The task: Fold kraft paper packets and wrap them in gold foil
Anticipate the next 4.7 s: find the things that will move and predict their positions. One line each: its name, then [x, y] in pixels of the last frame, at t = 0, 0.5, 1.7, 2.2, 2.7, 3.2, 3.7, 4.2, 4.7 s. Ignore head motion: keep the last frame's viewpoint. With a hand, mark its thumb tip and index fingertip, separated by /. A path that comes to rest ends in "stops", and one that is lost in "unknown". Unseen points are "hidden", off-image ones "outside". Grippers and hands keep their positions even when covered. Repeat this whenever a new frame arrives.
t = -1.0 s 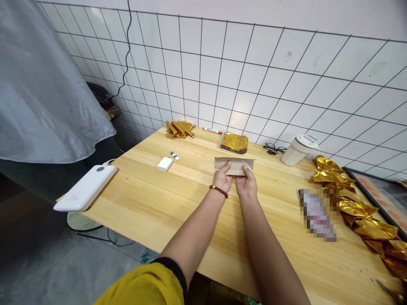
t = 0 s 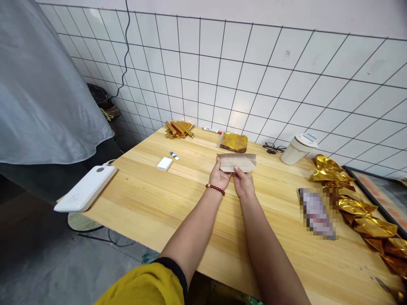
left hand: [218, 156]/[224, 156] [238, 163]/[233, 165] [224, 159]/[225, 159] [234, 160]/[231, 158] [239, 163]/[234, 160] [236, 161]/[231, 158] [223, 157]/[223, 157] [223, 156]/[224, 156] [236, 162]/[231, 157]
right hand: [236, 166]/[241, 161] [239, 165]/[243, 164] [248, 165]/[249, 164] [240, 165]/[244, 161] [238, 165]/[243, 161] [243, 166]/[246, 162] [247, 165]/[247, 163] [242, 164]/[243, 159] [239, 165]/[244, 160]

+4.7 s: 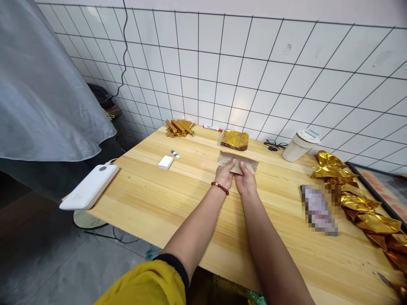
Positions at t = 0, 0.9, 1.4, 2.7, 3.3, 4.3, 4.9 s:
left hand: [237, 159]/[232, 155] [221, 155]/[223, 153] [218, 154]/[223, 153] [216, 154]/[220, 153] [233, 157]/[231, 155] [222, 154]/[224, 153] [234, 158]/[232, 156]
right hand: [240, 162]/[244, 158] [255, 163]/[249, 159] [256, 160]/[244, 156] [250, 161]/[249, 159] [246, 160]/[245, 158] [251, 163]/[249, 159] [237, 162]/[242, 158]

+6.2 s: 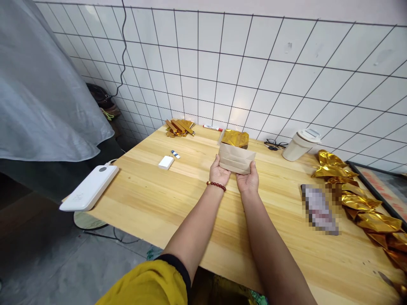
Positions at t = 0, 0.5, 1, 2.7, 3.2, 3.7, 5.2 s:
folded kraft paper sheet with gold foil side: [236, 158] [233, 156] [239, 158] [226, 155] [226, 155] [229, 155] [241, 156]
left hand: [218, 154]/[222, 152] [230, 157]/[229, 153] [226, 156]/[227, 154] [224, 158]/[223, 156] [224, 158]/[223, 156] [226, 157]/[225, 156] [240, 159]/[239, 158]

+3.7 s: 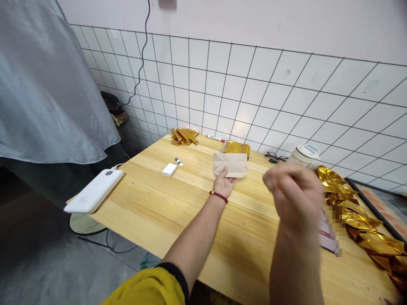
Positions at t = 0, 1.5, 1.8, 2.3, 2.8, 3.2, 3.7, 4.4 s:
folded kraft paper sheet with gold foil side: [230, 165] [243, 167] [242, 167] [238, 167] [235, 167] [238, 168] [240, 170] [237, 169]
left hand: [227, 167]/[227, 166] [241, 170]/[240, 169] [240, 170]/[239, 168] [223, 164]/[225, 162] [233, 168]/[232, 165] [236, 168]/[233, 164] [224, 165]/[225, 163] [241, 172]/[238, 168]
right hand: [272, 179]/[269, 178] [251, 172]/[248, 173] [253, 173]/[250, 176] [248, 172]/[246, 179] [248, 172]/[244, 178] [243, 174]/[246, 173] [249, 174]/[250, 173] [246, 174]/[246, 173]

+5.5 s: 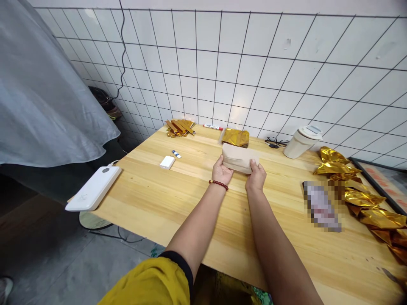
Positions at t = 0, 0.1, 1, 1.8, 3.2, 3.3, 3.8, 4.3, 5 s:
folded kraft paper sheet with gold foil side: [240, 158] [240, 158] [231, 156] [237, 157] [238, 157] [239, 157] [234, 158] stops
left hand: [223, 155]/[225, 152] [223, 154]/[224, 152] [242, 161]/[238, 159] [231, 155]/[232, 153] [239, 158]/[236, 154] [238, 157]/[235, 153] [223, 154]/[227, 150] [214, 155]/[220, 149] [225, 155]/[228, 152]
right hand: [252, 159]/[251, 159] [251, 159]/[251, 159] [243, 160]/[242, 167] [249, 160]/[249, 165] [243, 160]/[246, 157] [243, 160]/[246, 158] [242, 161]/[241, 160] [237, 162]/[236, 165] [238, 161]/[239, 160]

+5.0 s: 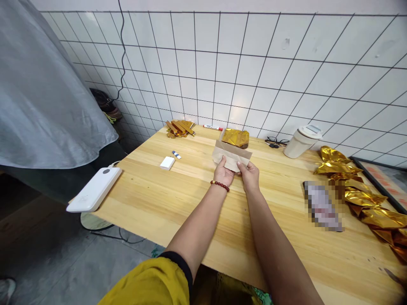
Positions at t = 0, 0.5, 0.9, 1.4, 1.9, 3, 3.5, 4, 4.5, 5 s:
folded kraft paper sheet with gold foil side: [231, 157] [240, 155] [239, 156] [236, 156] [238, 155] [238, 155] [232, 154] [242, 155] [238, 156] [235, 155]
left hand: [225, 156]/[228, 153] [228, 156]/[229, 155] [238, 157]/[234, 155] [237, 158]/[233, 155] [230, 156]/[230, 154] [231, 156]/[232, 154] [227, 156]/[229, 155] [239, 158]/[236, 154] [232, 157]/[233, 155] [226, 155]/[230, 155]
right hand: [238, 162]/[238, 160] [250, 158]/[250, 159] [239, 161]/[241, 157] [250, 158]/[248, 165] [254, 158]/[252, 165] [253, 158]/[251, 163] [245, 160]/[249, 157] [238, 161]/[241, 157] [247, 159]/[246, 160] [253, 158]/[250, 165]

